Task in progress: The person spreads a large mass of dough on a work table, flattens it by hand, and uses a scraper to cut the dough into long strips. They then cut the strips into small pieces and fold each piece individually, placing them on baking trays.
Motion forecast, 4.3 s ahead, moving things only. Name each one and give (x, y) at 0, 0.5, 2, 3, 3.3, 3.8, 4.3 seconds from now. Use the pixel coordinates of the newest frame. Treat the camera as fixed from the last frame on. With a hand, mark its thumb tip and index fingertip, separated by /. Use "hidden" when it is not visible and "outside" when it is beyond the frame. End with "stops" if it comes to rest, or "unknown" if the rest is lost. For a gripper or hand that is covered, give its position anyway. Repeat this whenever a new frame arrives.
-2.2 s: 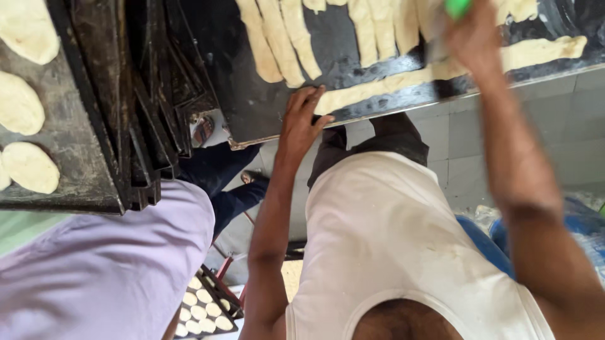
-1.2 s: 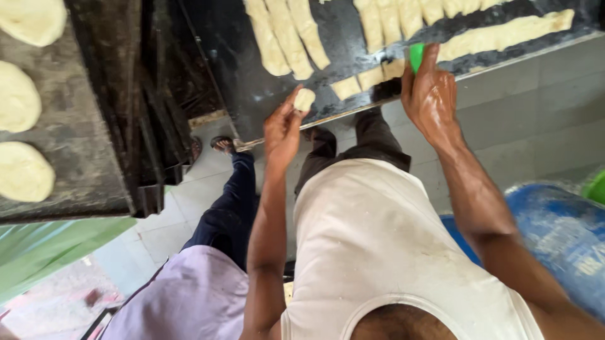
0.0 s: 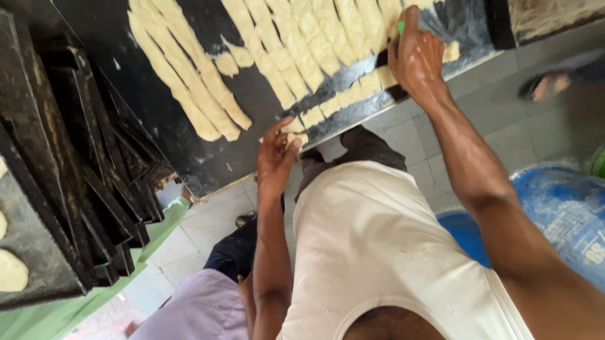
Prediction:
green and white dough scraper: (401, 28) (496, 0) outside stops
small dough piece: (297, 139) (298, 136) (253, 43) (334, 86) (380, 72) (449, 31) (459, 3)
left hand: (299, 141)/(294, 127) (310, 138)/(305, 114) (240, 44)/(227, 34) (322, 92)/(333, 70) (388, 68)/(391, 51) (429, 28)/outside (377, 68)/(390, 51)
right hand: (402, 37)/(409, 15) (483, 14)/outside (253, 87)/(238, 82) (337, 91)/(341, 67) (407, 56)/(406, 41) (497, 1)/outside (397, 81)/(410, 66)

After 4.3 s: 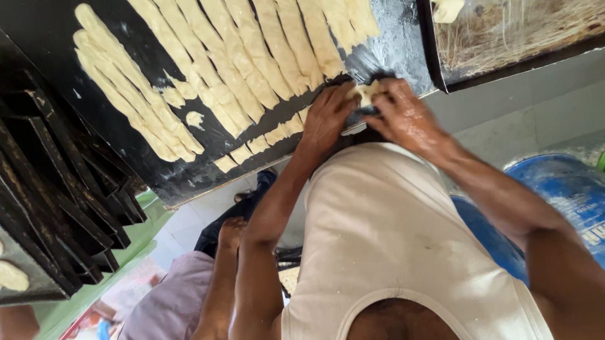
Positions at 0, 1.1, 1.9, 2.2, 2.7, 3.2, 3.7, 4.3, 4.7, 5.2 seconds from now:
small dough piece: (367, 93) (356, 110) (352, 114) (399, 110) (474, 37) (444, 44) stops
small dough piece: hidden hidden hidden hidden hidden (327, 105) (328, 121) (347, 128) (388, 113) (469, 55)
left hand: (347, 107)/(358, 92) (355, 117)/(358, 85) (351, 113)/(355, 93) (387, 106)/(399, 97) (438, 15)/outside (322, 109)/(324, 97) (326, 130)/(326, 100) (346, 133)/(348, 116) (377, 110)/(389, 99) (318, 100)/(322, 88)
right hand: (370, 118)/(380, 105) (363, 118)/(368, 97) (357, 122)/(355, 106) (392, 119)/(398, 102) (486, 20)/(486, 30) (356, 84)/(351, 66) (338, 123)/(333, 107) (357, 129)/(355, 120) (388, 127)/(384, 119) (476, 41)/(483, 40)

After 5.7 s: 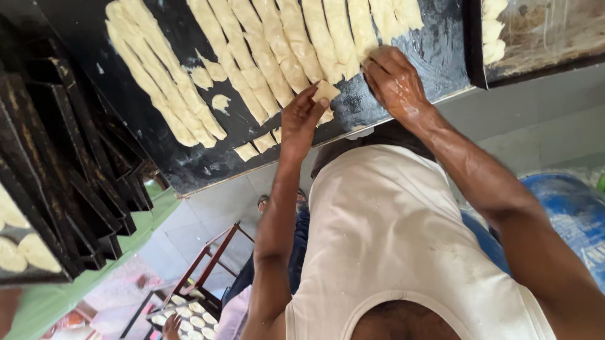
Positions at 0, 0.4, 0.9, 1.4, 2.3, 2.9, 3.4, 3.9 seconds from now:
small dough piece: (325, 92) (327, 103) (325, 125) (344, 124) (478, 55) (496, 45) stops
small dough piece: hidden hidden hidden hidden (322, 106) (294, 117) (355, 115) hidden
small dough piece: hidden hidden hidden hidden (306, 116) (316, 110) (322, 106) (341, 99)
left hand: (323, 101)/(321, 87) (334, 103)/(331, 91) (336, 117)/(346, 96) (350, 123)/(352, 104) (284, 93)/(286, 81) (286, 121)/(282, 111) (325, 111)/(325, 93) (342, 105)/(351, 86)
right hand: (367, 72)/(365, 63) (427, 101)/(421, 97) (347, 136)/(338, 126) (357, 119)/(355, 110) (485, 48)/(490, 42) (314, 130)/(301, 120) (368, 115)/(361, 96) (366, 124)/(350, 103)

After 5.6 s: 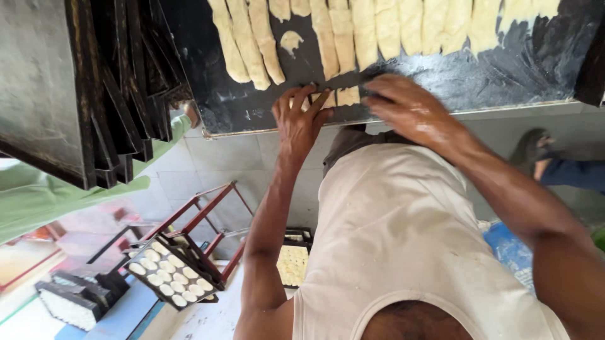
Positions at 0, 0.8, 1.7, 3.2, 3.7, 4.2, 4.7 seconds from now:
small dough piece: (348, 95) (315, 67) (468, 95) hidden hidden hidden hidden
small dough piece: (324, 99) (324, 99) (324, 99) (289, 79) (317, 118) hidden hidden
small dough piece: (298, 114) (298, 114) (298, 114) (287, 95) (318, 95) (378, 98) (480, 85)
left hand: (327, 109)/(323, 89) (320, 70)/(311, 56) (458, 113)/(474, 92) (289, 104)/(295, 90) (322, 98)/(322, 79) (376, 102)/(390, 83) (468, 87)/(481, 67)
right hand: (383, 110)/(371, 99) (362, 109)/(348, 99) (474, 106)/(490, 86) (304, 76)/(299, 70) (337, 112)/(335, 97) (384, 116)/(382, 105) (480, 110)/(485, 94)

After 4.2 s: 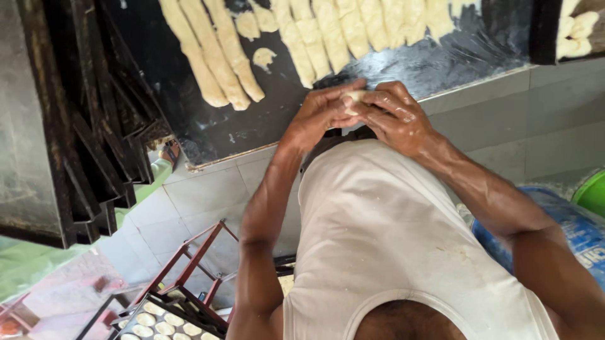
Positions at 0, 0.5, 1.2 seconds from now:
small dough piece: (354, 97) (445, 71) (557, 27)
left hand: (351, 102)/(362, 83) (431, 76)/(438, 57) (392, 48)/(394, 31)
right hand: (362, 113)/(358, 102) (446, 94)/(447, 78) (568, 17)/(563, 14)

